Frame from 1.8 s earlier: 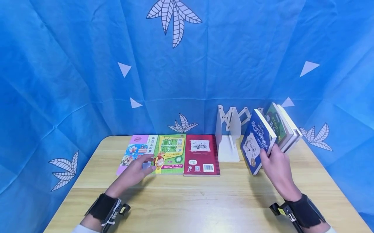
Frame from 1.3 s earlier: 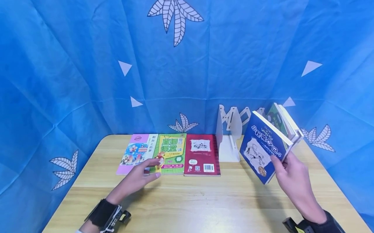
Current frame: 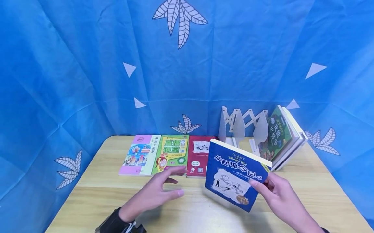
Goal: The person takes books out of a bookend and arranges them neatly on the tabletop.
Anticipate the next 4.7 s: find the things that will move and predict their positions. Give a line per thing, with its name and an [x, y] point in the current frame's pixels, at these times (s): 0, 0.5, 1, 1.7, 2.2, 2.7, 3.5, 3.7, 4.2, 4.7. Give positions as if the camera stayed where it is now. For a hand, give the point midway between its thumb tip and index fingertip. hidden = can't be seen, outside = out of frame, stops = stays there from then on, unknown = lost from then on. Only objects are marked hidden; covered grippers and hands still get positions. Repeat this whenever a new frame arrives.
blue Diary of a Wimpy Kid book: [237, 175] [222, 188] [214, 195] [210, 195] [200, 187] [169, 166] [134, 150] [124, 147] [107, 144] [106, 148]
left hand: [181, 177] [191, 182] [195, 184] [190, 183] [180, 177] [152, 159] [116, 141] [105, 137] [88, 134] [89, 135]
right hand: [246, 175] [232, 184] [226, 189] [221, 190] [223, 192] [232, 185] [245, 181] [248, 181] [246, 184] [245, 186]

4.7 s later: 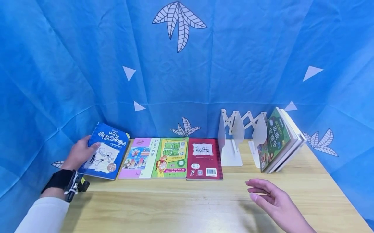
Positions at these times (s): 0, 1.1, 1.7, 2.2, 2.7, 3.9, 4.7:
blue Diary of a Wimpy Kid book: [105, 151] [112, 156] stops
left hand: [88, 138] [96, 149] [99, 153] unknown
right hand: [245, 187] [249, 184] [255, 181] [276, 166] [289, 156] [281, 147] [267, 148]

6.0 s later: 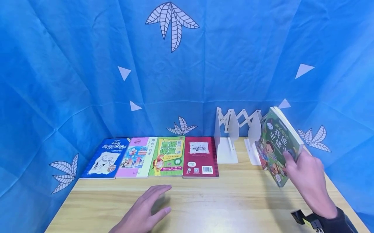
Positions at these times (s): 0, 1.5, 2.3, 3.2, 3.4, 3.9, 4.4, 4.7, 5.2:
dark green book with cartoon children: [279, 147] [224, 191] [213, 195] [176, 187] [162, 184] [126, 195] [103, 201] [96, 205] [91, 206]
left hand: [169, 197] [197, 189] [190, 188] [157, 177] [142, 176] [109, 183] [84, 189] [78, 194] [72, 197]
right hand: [283, 152] [233, 189] [220, 191] [237, 180] [248, 168] unknown

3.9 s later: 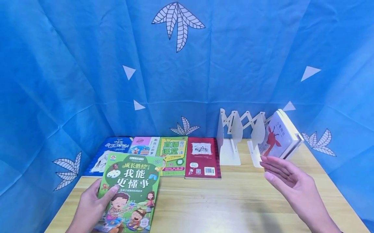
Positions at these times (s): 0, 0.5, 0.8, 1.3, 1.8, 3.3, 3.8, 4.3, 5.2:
dark green book with cartoon children: [128, 194] [105, 199] [98, 203] [93, 204] [92, 204] hidden hidden hidden [88, 200]
pale book with red deer cover: [279, 138] [279, 138] [279, 138] [279, 138] [279, 138] [276, 140] [274, 139] [274, 139] [276, 149]
left hand: [111, 182] [86, 187] [81, 192] [74, 195] [73, 197] unknown

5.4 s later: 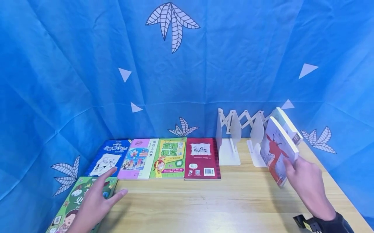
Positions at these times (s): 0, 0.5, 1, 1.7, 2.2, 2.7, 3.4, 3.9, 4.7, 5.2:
pale book with red deer cover: [278, 151] [280, 158] [260, 166] [237, 181] [220, 193] [207, 204] [201, 206] [179, 201] [156, 200] [147, 202]
left hand: [117, 177] [133, 177] [150, 180] [168, 183] [180, 186] [188, 194] [183, 193] [163, 186] [141, 189] [135, 193]
right hand: [283, 157] [289, 168] [266, 167] [244, 181] [228, 193] [215, 198] [211, 200] [228, 187] [242, 177] [248, 172]

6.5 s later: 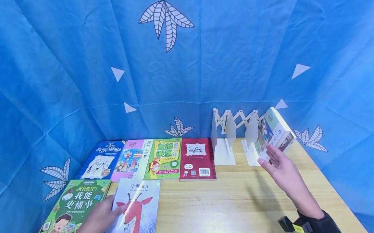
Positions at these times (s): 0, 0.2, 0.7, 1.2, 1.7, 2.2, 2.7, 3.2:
pale book with red deer cover: [133, 208] [133, 208] [133, 207] [129, 207] [126, 208] stops
left hand: [119, 203] [118, 203] [119, 202] [111, 204] [106, 209] [116, 210] [123, 206] [122, 206]

